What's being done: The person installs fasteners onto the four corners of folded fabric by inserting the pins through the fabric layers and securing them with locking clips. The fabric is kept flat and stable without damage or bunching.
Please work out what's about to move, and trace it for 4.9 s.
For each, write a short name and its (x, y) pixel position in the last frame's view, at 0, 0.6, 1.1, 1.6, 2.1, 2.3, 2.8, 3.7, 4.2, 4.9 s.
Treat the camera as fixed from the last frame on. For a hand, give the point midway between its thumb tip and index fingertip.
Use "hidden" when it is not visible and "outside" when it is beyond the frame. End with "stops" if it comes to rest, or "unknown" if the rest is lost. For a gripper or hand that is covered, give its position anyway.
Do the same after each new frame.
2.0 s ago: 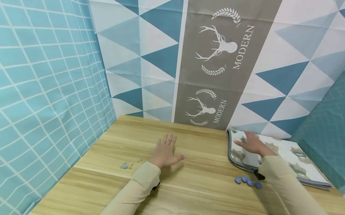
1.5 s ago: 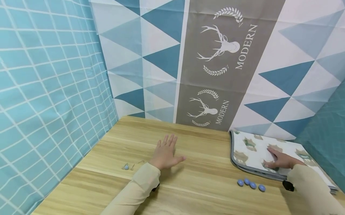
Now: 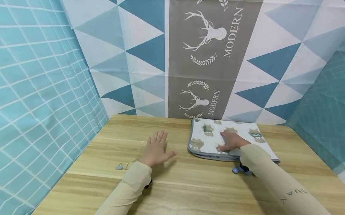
folded bear-print fabric with gray trim: (229, 139) (214, 139) (202, 138) (194, 138) stops
right hand: (218, 143) (203, 141) (189, 140) (179, 140) (178, 140) (172, 140) (152, 151) (152, 148) (156, 139) (159, 132)

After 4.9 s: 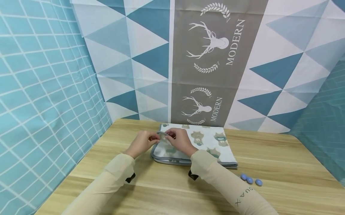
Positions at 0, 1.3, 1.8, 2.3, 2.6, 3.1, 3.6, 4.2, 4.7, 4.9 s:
round blue locking clip: (237, 177) (237, 177) (237, 177) (237, 177) (237, 177) (237, 177) (237, 177) (237, 177) (206, 141) (193, 134)
left hand: (156, 142) (160, 139) (158, 138) (159, 135) (160, 140) (157, 143) (157, 144) (158, 142) (160, 140) (161, 139)
right hand: (161, 136) (161, 137) (159, 140) (160, 140) (160, 141) (195, 135) (230, 173) (232, 180) (203, 143) (191, 136)

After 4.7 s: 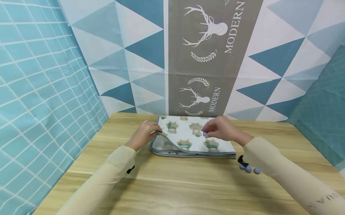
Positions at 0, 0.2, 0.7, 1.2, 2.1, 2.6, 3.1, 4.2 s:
round blue locking clip: (205, 134) (192, 127) (172, 124) (167, 125) (167, 126) (167, 126) (167, 126) (165, 129)
right hand: (202, 136) (189, 129) (170, 124) (165, 126) (164, 127) (164, 127) (164, 127) (162, 130)

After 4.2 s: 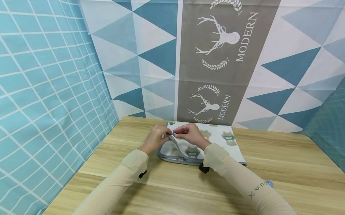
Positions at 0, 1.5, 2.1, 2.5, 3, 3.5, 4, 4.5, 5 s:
left hand: (169, 137) (164, 135) (164, 140) (157, 142) (146, 148) (138, 162) (128, 173) (134, 170) (148, 154)
right hand: (171, 135) (178, 134) (201, 114) (208, 121) (206, 122) (172, 150) (169, 160) (168, 158) (172, 140)

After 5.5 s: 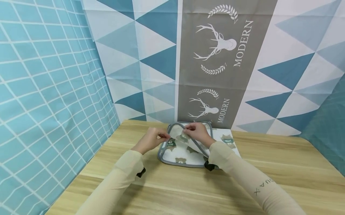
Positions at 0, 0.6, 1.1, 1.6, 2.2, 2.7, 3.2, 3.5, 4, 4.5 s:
round blue locking clip: hidden hidden hidden hidden hidden (251, 179) (251, 178) (250, 179) (219, 139) (191, 127)
small fastener pin: (168, 138) (173, 133) hidden hidden hidden hidden hidden hidden hidden hidden
left hand: (166, 141) (171, 134) (174, 133) (174, 129) (172, 135) stops
right hand: (181, 131) (180, 132) (178, 135) (178, 136) (181, 139) (224, 157) (246, 183) (249, 183) (216, 143) (189, 129)

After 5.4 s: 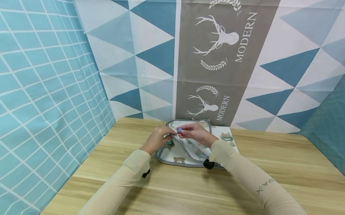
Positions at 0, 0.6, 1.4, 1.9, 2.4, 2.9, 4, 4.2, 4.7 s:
fastener pin with pale blue head: hidden hidden hidden hidden hidden (126, 173) (126, 174) (126, 174) (136, 171)
left hand: (172, 136) (171, 136) (170, 135) (168, 135) (157, 134) (147, 142) (122, 177) (121, 177) (131, 175)
right hand: (177, 131) (177, 131) (175, 133) (172, 141) (189, 120) (205, 125) (166, 161) (166, 165) (170, 162)

